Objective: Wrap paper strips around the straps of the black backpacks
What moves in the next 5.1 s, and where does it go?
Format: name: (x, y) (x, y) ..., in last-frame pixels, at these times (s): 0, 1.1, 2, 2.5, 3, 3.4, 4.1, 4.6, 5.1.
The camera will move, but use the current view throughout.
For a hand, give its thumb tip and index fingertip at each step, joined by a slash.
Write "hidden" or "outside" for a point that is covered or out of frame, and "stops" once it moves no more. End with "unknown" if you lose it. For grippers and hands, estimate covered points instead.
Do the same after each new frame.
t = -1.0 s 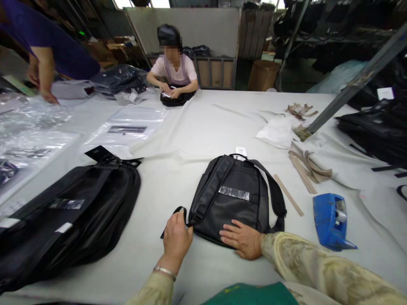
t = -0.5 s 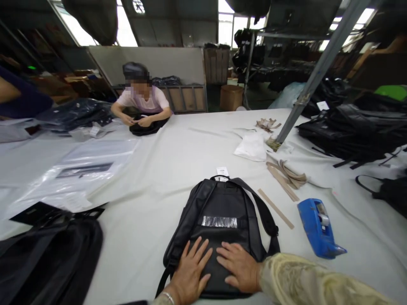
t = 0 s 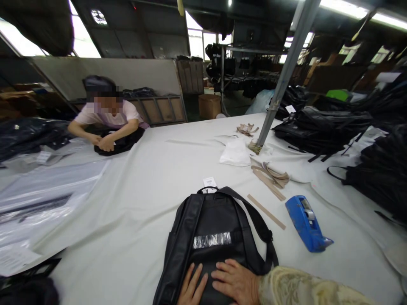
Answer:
black backpack: (211, 250) (237, 288) outside outside outside outside outside outside (249, 301)
left hand: (203, 302)/(208, 277) outside (253, 225)/(257, 219) (259, 231)/(264, 226) (254, 229)/(263, 223) (239, 217)/(249, 208) (236, 218)/(242, 212) (234, 216)/(240, 212) (256, 289)/(259, 289)
right hand: outside/(213, 287) (276, 234)/(271, 229) (280, 289)/(281, 280) (287, 264)/(286, 268) (282, 263)/(281, 267) (287, 264)/(267, 262) (278, 279)/(290, 284) (284, 275)/(269, 284) (256, 258)/(254, 258)

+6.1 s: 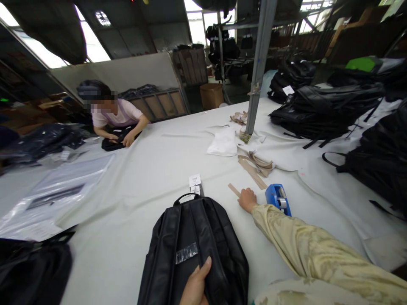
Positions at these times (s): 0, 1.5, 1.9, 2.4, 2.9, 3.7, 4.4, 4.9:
black backpack: (193, 252) (189, 275) (188, 275) (187, 276) (186, 276) (193, 270) (193, 250) (191, 272)
paper strip: (236, 191) (192, 278) (189, 282) (180, 303) (190, 291) (216, 268) (218, 265) (208, 283)
left hand: (214, 259)/(212, 252) (215, 263)/(216, 266) (216, 264)/(217, 269) unknown
right hand: (238, 199)/(240, 195) (231, 251)/(232, 251) (201, 262)/(203, 258) (192, 277)/(176, 282) (211, 277)/(208, 276) (273, 215)/(269, 210) (291, 236)/(290, 238) (272, 254)/(276, 260)

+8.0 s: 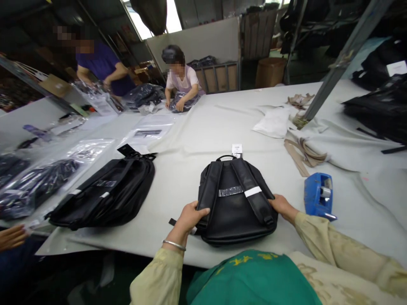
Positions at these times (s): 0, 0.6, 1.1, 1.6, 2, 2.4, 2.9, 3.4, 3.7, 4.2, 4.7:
black backpack: (235, 200) (249, 203) (251, 204) (236, 209) (225, 206) (222, 204) (221, 204) (223, 202) (228, 202) (243, 203) (251, 198)
left hand: (208, 209)/(206, 207) (218, 177)/(217, 175) (223, 178)/(222, 176) (216, 178)/(215, 180) (217, 178)/(215, 180) (216, 176)/(214, 177) (212, 170)/(211, 171) (203, 152)/(203, 152) (206, 156)/(206, 156) (203, 166)/(202, 171) (191, 159)/(192, 162)
right hand: (263, 195)/(264, 195) (223, 208)/(224, 209) (220, 211)/(225, 214) (218, 198)/(220, 200) (215, 189)/(218, 195) (214, 193)/(217, 196) (209, 190)/(214, 191) (210, 203)/(218, 196) (218, 205)/(222, 205) (211, 204)/(206, 192) (208, 208)/(205, 200)

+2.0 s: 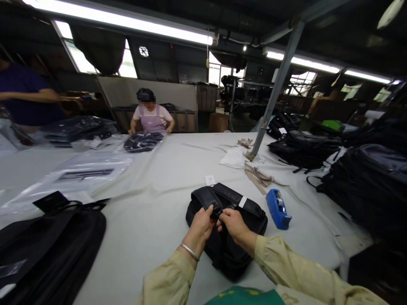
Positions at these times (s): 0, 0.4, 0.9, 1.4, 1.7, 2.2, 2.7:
black backpack: (228, 227) (224, 226) (224, 226) (225, 224) (228, 224) (241, 218) (245, 213)
left hand: (213, 204)/(212, 207) (213, 203)/(211, 204) (208, 197)/(208, 198) (199, 182)/(199, 182) (204, 185)/(203, 185) (205, 192)/(203, 198) (192, 189)/(194, 192)
right hand: (217, 213)/(219, 219) (217, 216)/(219, 221) (213, 214)/(215, 216) (213, 230)/(216, 223) (215, 235)/(219, 233) (216, 229)/(207, 220) (217, 230)/(210, 227)

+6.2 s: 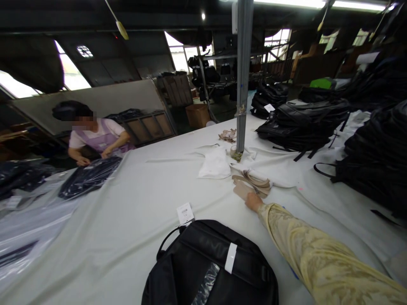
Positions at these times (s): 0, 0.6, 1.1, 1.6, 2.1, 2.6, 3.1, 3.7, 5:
paper strip: (242, 192) (240, 261) outside outside outside outside outside outside outside

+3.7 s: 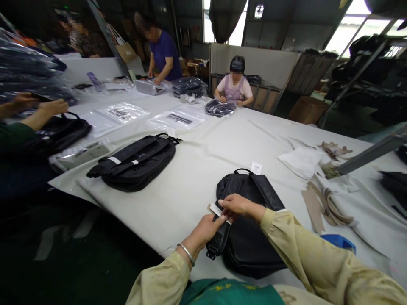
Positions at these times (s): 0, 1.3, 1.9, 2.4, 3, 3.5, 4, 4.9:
paper strip: (217, 211) (218, 214) (226, 213) (224, 213) (222, 212) (223, 216) (225, 218) (227, 214)
right hand: (217, 203)/(221, 210) (221, 217)/(217, 210) (325, 237)/(322, 228) (343, 279)/(340, 279) (319, 300)/outside (228, 217)/(228, 221) (228, 219)/(232, 222) (238, 207)/(238, 219)

